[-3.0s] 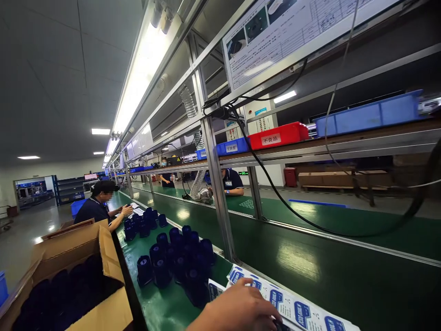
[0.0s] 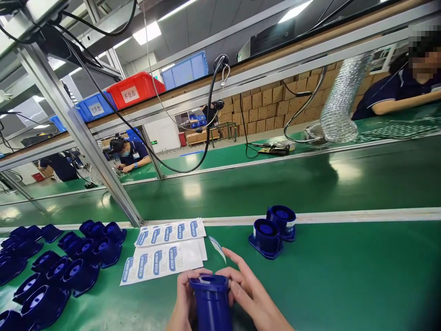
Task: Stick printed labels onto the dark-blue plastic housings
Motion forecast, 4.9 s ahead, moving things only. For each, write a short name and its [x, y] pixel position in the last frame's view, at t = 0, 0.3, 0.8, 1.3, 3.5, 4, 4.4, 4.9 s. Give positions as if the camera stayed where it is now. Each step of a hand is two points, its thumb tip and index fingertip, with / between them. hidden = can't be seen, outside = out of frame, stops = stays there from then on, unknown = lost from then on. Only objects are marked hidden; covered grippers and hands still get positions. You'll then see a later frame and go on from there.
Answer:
dark-blue plastic housing: [212, 303] [208, 301] [222, 318] [195, 280] [201, 286] [199, 281] [199, 283] [197, 286]
blue and white printed label: [218, 248] [215, 242] [222, 240] [213, 246] hidden hidden [206, 298] [221, 294]
left hand: outside/[198, 277] outside/[198, 272] outside/[213, 287] [206, 300]/[185, 256] [209, 314]/[195, 261] [208, 312]/[194, 260] unknown
right hand: [231, 279]/[219, 250] [220, 318]/[219, 250] [218, 293]/[222, 247] [218, 301]/[217, 263] unknown

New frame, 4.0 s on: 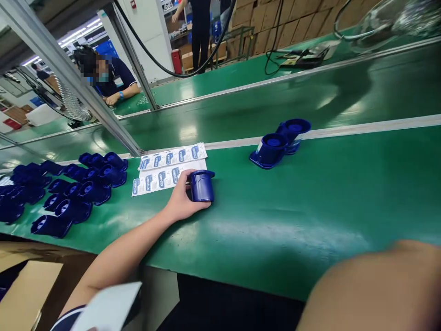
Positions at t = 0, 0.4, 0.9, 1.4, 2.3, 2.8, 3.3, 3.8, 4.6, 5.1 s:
blue and white printed label: hidden [208, 194] [221, 191] [223, 191] [221, 192] stops

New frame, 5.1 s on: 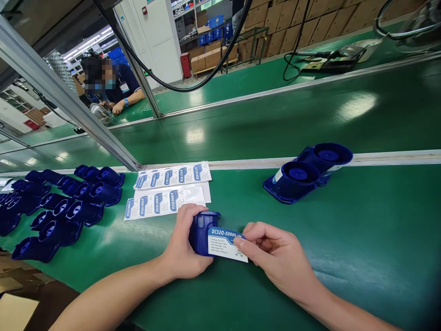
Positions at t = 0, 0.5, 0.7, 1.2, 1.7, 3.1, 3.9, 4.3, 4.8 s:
blue and white printed label: [227, 244] [227, 244] [227, 244] [227, 243] [226, 243] [220, 238] [219, 241] [228, 251] [229, 248]
right hand: [232, 239]/[246, 251] [232, 238]/[246, 251] [232, 238]/[245, 251] [231, 237]/[244, 250] [230, 237]/[243, 248] [236, 225]/[238, 224] [225, 249]/[238, 254] [233, 237]/[234, 242] [227, 241]/[225, 221]

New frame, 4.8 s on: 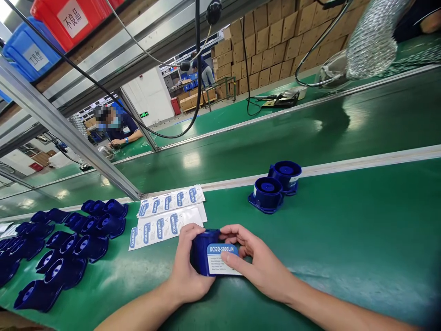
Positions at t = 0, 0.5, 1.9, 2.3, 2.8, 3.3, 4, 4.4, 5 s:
dark-blue plastic housing: [205, 253] [218, 257] [209, 250] [213, 258] [211, 264] [210, 263] [215, 272] [214, 269] [216, 277]
blue and white printed label: [224, 259] [232, 267] [213, 249] [216, 260] [214, 268] [215, 265] [221, 278] [218, 272] [222, 287]
left hand: [216, 265]/[205, 232] [218, 269]/[219, 242] [212, 270]/[203, 229] [212, 273]/[209, 240] [215, 278]/[207, 256] [218, 277]/[204, 257] [215, 260]/[203, 254] [203, 250]/[205, 243] [206, 263]/[208, 245]
right hand: [220, 251]/[219, 236] [216, 264]/[213, 232] [219, 267]/[213, 232] [218, 273]/[213, 239] [218, 282]/[213, 249] [217, 282]/[213, 254] [216, 258]/[224, 264] [219, 295]/[207, 255] [211, 274]/[213, 269]

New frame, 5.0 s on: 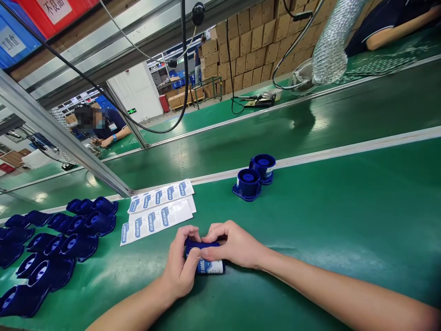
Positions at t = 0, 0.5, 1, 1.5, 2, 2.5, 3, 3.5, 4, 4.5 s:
dark-blue plastic housing: [205, 257] [204, 254] [206, 254] [210, 257] [203, 260] [203, 237] [198, 241] [195, 240] [197, 238] [198, 236]
blue and white printed label: [209, 266] [207, 258] [211, 257] [213, 268] [205, 269] [205, 242] [199, 249] [194, 250] [194, 246] [198, 241]
left hand: [196, 246]/[198, 231] [191, 242]/[195, 224] [193, 257]/[196, 228] [199, 251]/[200, 225] [187, 248]/[192, 216] [176, 226]/[185, 208] [188, 234]/[189, 220] [196, 235]/[185, 216] [211, 257]/[186, 211] [215, 258]/[185, 212]
right hand: [200, 256]/[202, 252] [204, 274]/[193, 241] [198, 271]/[203, 256] [204, 254]/[207, 251] [210, 240]/[194, 235] [220, 240]/[200, 217] [213, 251]/[197, 211] [203, 253]/[199, 212] [205, 251]/[200, 210] [210, 243]/[193, 220]

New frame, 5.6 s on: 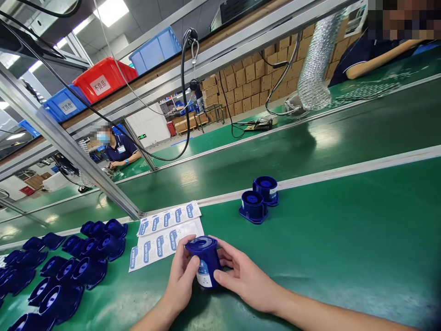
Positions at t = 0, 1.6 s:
dark-blue plastic housing: [205, 262] [238, 227]
blue and white printed label: [203, 274] [234, 227]
left hand: [196, 255]/[194, 238] [163, 261]/[149, 222]
right hand: [214, 271]/[207, 238] [191, 259]/[181, 259]

